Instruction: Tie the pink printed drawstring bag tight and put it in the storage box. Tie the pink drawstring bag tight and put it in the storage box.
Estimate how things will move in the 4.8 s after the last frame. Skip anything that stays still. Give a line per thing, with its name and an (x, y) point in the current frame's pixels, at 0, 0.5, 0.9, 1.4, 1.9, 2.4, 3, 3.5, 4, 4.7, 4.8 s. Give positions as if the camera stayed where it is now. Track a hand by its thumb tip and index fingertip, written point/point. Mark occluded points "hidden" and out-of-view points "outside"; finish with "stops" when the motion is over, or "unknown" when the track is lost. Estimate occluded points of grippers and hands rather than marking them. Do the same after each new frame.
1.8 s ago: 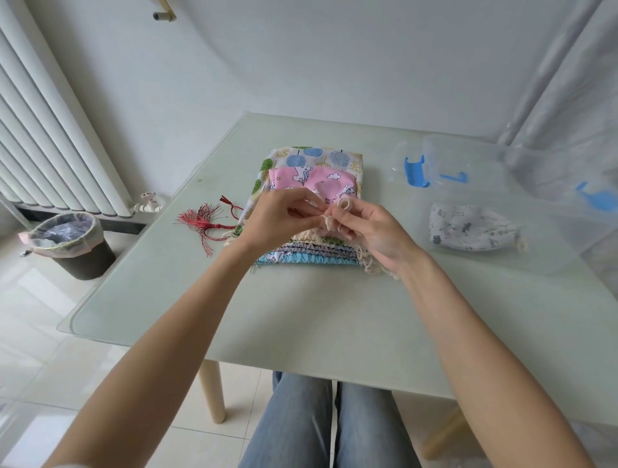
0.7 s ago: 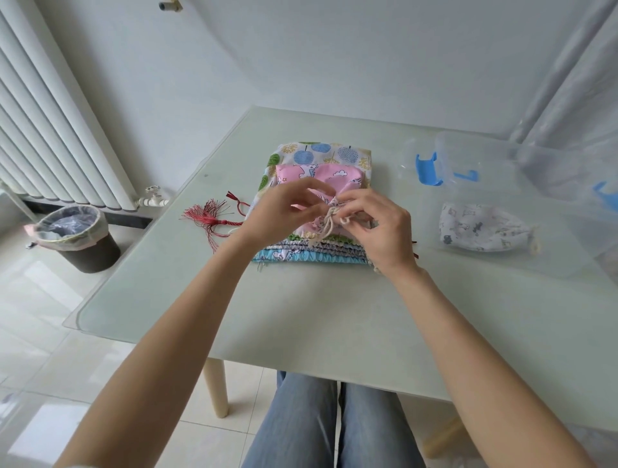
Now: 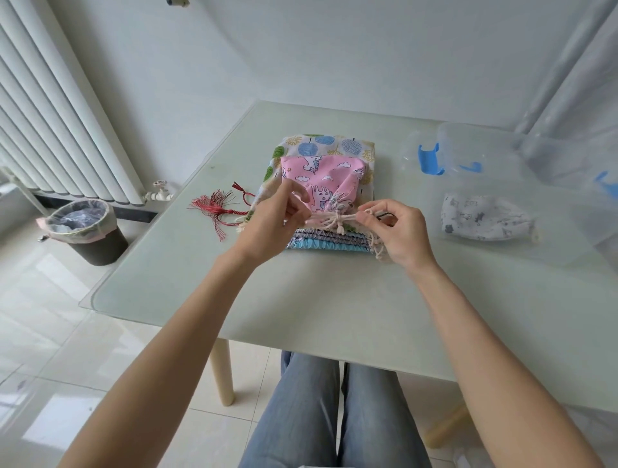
larger pink unicorn drawstring bag: (324, 183) (324, 183) (324, 186) (323, 184) (321, 194) (329, 173) (516, 135) (479, 208) stops
smaller pink unicorn drawstring bag: hidden hidden hidden hidden hidden hidden (328, 169) (328, 169) (319, 180) (318, 190) (318, 192)
left hand: (302, 212)/(303, 202) (314, 214)/(314, 214) (323, 225)/(325, 222) (313, 156)/(308, 136) (311, 166)/(319, 154) (312, 132)/(315, 131) (509, 108)/(519, 107) (478, 120)/(481, 119) (288, 212)/(292, 194) (234, 203)/(240, 206) (249, 208)/(251, 214)
right hand: (355, 214)/(360, 218) (360, 214)/(360, 214) (379, 222)/(378, 222) (332, 215)/(330, 190) (345, 194)/(355, 162) (362, 166)/(363, 143) (572, 114)/(558, 87) (554, 133)/(526, 127) (364, 200)/(340, 191) (389, 213)/(392, 220) (383, 213)/(383, 221)

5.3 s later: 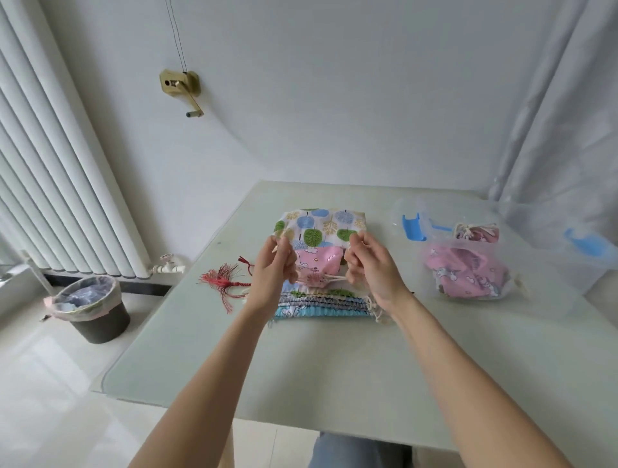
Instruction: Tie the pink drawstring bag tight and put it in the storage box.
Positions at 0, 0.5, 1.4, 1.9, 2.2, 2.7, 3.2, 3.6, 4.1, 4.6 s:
smaller pink unicorn drawstring bag: (318, 264) (311, 268) (313, 263) (317, 267) (316, 264) (318, 270) (319, 269) (314, 269) (309, 273) (317, 281)
left hand: (286, 240)/(285, 257) (300, 247)/(287, 257) (298, 233)/(301, 228) (314, 253)/(319, 231) (312, 246)/(311, 231) (261, 273)/(272, 272) (309, 281)/(311, 274) (299, 287)/(299, 288) (308, 304)/(308, 301) (306, 284)/(315, 274)
right hand: (348, 238)/(354, 254) (315, 268)/(316, 256) (317, 231)/(317, 218) (323, 244)/(310, 211) (318, 237)/(319, 205) (354, 276)/(356, 269) (332, 287)/(334, 283) (344, 280)/(350, 284) (325, 258)/(322, 256) (320, 276)/(314, 271)

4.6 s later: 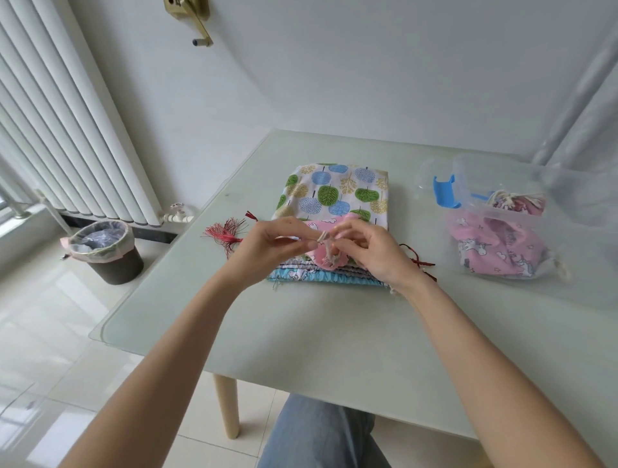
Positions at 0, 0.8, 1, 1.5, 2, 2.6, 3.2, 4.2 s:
left hand: (317, 247)/(328, 238) (338, 242)/(348, 223) (338, 243)/(345, 224) (337, 236)/(336, 229) (334, 230)/(327, 223) (332, 240)/(331, 225) (334, 235)/(335, 227) (314, 228)/(310, 230)
right hand: (333, 239)/(327, 234) (339, 225)/(327, 244) (338, 229)/(327, 239) (344, 223)/(339, 245) (334, 226)/(332, 234) (342, 235)/(336, 237) (342, 232)/(345, 225) (351, 235)/(358, 236)

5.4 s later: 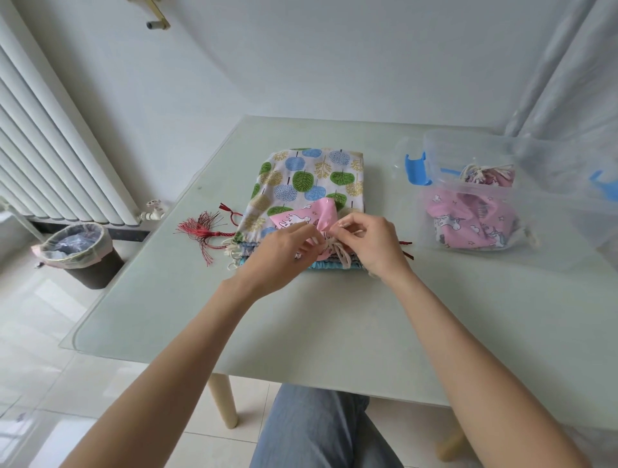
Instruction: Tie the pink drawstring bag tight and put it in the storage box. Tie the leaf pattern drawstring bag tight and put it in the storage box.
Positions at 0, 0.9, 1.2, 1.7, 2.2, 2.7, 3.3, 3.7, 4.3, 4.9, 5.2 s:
smaller pink unicorn drawstring bag: (307, 220) (354, 167) (473, 118) (477, 192) stops
leaf pattern drawstring bag: (306, 188) (306, 188) (306, 188) (306, 188) (306, 188) (313, 200) (304, 197) (304, 197) (300, 195) (303, 197) (306, 197)
left hand: (319, 246)/(320, 244) (331, 148)/(327, 145) (455, 106)/(446, 86) (469, 136)/(465, 142) (317, 244)/(318, 228) (312, 245)/(314, 236) (259, 241)/(256, 225) (235, 235)/(234, 232) (217, 205)/(227, 209) (225, 230)/(216, 220) (216, 244)/(224, 239)
right hand: (329, 228)/(333, 231) (390, 169)/(409, 130) (526, 119)/(529, 92) (511, 165)/(500, 144) (344, 235)/(345, 229) (361, 247)/(360, 235) (381, 209)/(381, 227) (405, 206)/(406, 206) (383, 188)/(380, 189) (363, 205)/(364, 212) (362, 213)/(362, 217)

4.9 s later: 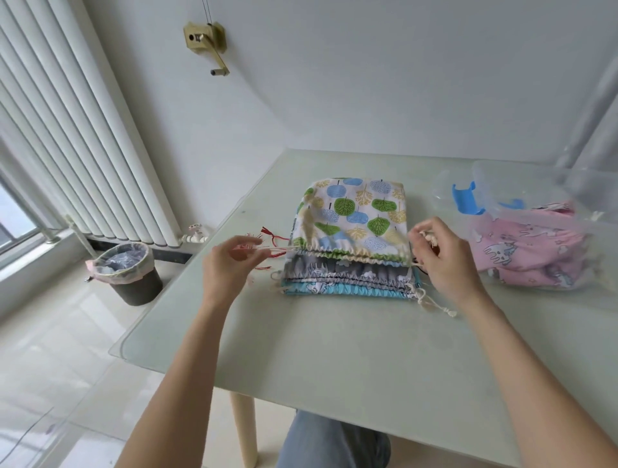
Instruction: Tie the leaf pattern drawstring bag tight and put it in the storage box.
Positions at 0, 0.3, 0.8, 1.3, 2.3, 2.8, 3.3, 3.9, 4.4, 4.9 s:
leaf pattern drawstring bag: (351, 219) (354, 219) (363, 208) (368, 207) (363, 208) (362, 200) (355, 205) (357, 199) (363, 190) (363, 190)
left hand: (269, 250)/(262, 240) (260, 263)/(268, 258) (271, 203)/(288, 214) (287, 216)/(278, 235) (318, 236)/(309, 208) (362, 152)/(372, 137) (355, 159)/(366, 143) (372, 185)/(365, 184) (351, 177)/(362, 178) (338, 171)/(346, 168)
right hand: (412, 230)/(412, 238) (409, 239)/(409, 243) (400, 259)/(397, 241) (429, 242)/(421, 239) (413, 229)/(407, 206) (377, 176)/(381, 167) (344, 178)/(360, 160) (369, 168)/(371, 163) (371, 171)/(380, 153) (380, 163)/(385, 154)

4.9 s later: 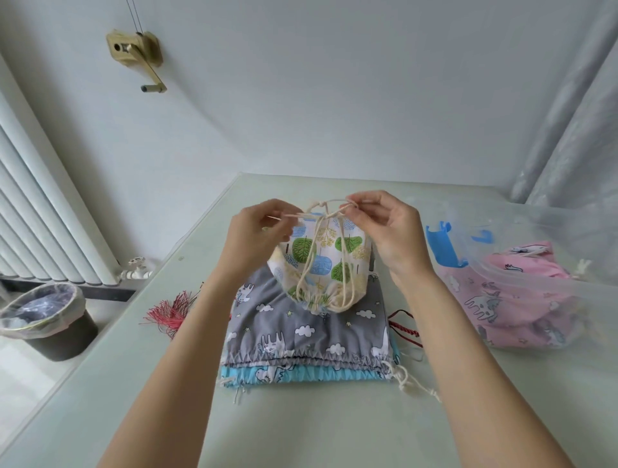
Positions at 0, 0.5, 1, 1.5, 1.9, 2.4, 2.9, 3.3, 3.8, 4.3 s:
leaf pattern drawstring bag: (322, 262) (318, 254) (317, 258) (328, 251) (321, 242) (317, 251) (326, 253) (329, 255) (325, 251) (313, 248)
left hand: (292, 217)/(301, 215) (269, 211)/(273, 213) (289, 223)/(305, 229) (299, 239)/(304, 236) (276, 199)/(282, 206) (274, 211)/(278, 221) (310, 229)/(324, 214) (308, 237)/(335, 224) (317, 231)/(299, 230) (294, 222)/(301, 231)
right hand: (343, 210)/(348, 200) (367, 245)/(350, 226) (318, 290)/(317, 284) (358, 212)/(355, 219) (342, 224)/(347, 245) (345, 242)/(346, 259) (346, 218)/(347, 230) (349, 225)/(349, 235) (349, 203)/(353, 219) (337, 218)/(322, 214)

